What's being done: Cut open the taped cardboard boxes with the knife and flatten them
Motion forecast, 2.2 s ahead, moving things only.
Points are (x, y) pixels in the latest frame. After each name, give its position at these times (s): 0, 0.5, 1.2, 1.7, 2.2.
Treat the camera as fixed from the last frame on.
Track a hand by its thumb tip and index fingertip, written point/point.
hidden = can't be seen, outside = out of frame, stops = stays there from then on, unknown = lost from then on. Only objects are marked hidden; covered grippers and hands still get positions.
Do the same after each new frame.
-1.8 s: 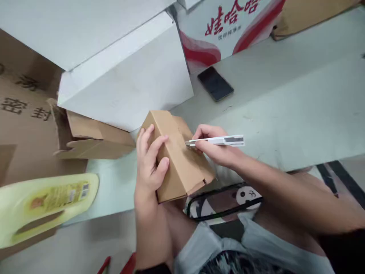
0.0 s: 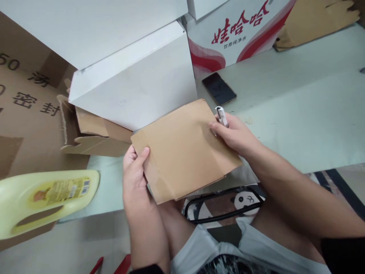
small brown taped cardboard box: (184, 151) (182, 152) (174, 129) (186, 116) (192, 110)
left hand: (152, 147)/(145, 142) (152, 146)/(145, 143) (125, 169)/(143, 146) (159, 155)/(151, 148) (174, 167)/(168, 158)
right hand: (207, 125)/(210, 124) (226, 129)/(222, 124) (207, 127)/(209, 115) (216, 129)/(213, 115) (224, 117)/(220, 109)

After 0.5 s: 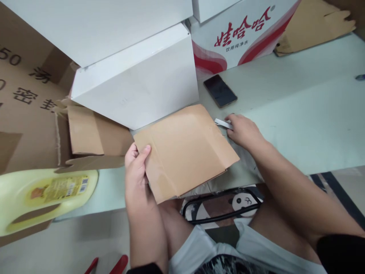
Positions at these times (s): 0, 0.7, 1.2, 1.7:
small brown taped cardboard box: (184, 152) (177, 128) (189, 116) (196, 110)
left hand: (154, 145)/(146, 142) (129, 167)/(145, 145) (161, 154)/(153, 147) (176, 167)/(169, 157)
right hand: (226, 130)/(222, 125) (210, 127)/(211, 116) (219, 129)/(215, 115) (227, 118)/(222, 110)

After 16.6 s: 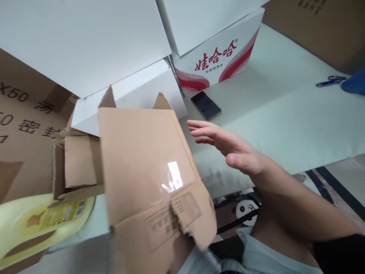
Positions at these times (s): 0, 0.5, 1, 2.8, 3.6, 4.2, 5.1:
small brown taped cardboard box: hidden (163, 167) (143, 151) (151, 148) (158, 150) (162, 147) (163, 148)
right hand: (226, 168)/(190, 137) (206, 189)/(185, 147) (197, 166)/(188, 133) (199, 160)/(187, 149) (201, 144)/(195, 147) (197, 148)/(197, 140) (202, 145)/(198, 141)

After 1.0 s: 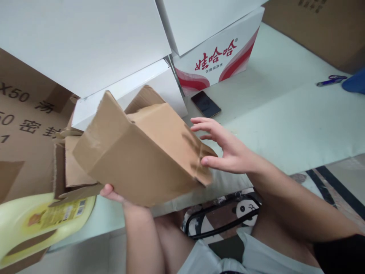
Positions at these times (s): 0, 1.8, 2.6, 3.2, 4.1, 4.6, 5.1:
small brown taped cardboard box: (143, 151) (151, 148) (158, 150) (161, 147) stops
left hand: (105, 185)/(117, 165) (110, 172)/(127, 154) (118, 169)/(132, 155) (123, 169)/(133, 156) (123, 167)/(136, 155) stops
right hand: (196, 166)/(187, 133) (198, 160)/(186, 148) (201, 144)/(194, 147) (197, 148)/(197, 140) (202, 145)/(197, 141) (200, 146)/(198, 139) (198, 147)/(199, 139)

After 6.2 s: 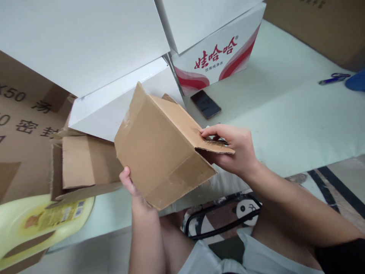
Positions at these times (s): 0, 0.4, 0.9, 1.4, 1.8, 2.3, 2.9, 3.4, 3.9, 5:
left hand: (126, 167)/(137, 156) (127, 165)/(138, 155) (128, 164)/(139, 154) (127, 165)/(138, 155) (126, 167)/(135, 156) (125, 165)/(136, 153) (128, 165)/(135, 155) (128, 164)/(136, 153) (134, 160)/(143, 154) (132, 161)/(142, 154)
right hand: (198, 147)/(200, 141) (197, 147)/(200, 143) (198, 148)/(201, 145) (200, 149)/(195, 142) (198, 149)/(194, 142) (199, 147)/(193, 139) (205, 143)/(196, 134) (203, 146)/(195, 136) (198, 148)/(194, 142) (197, 145)/(196, 141)

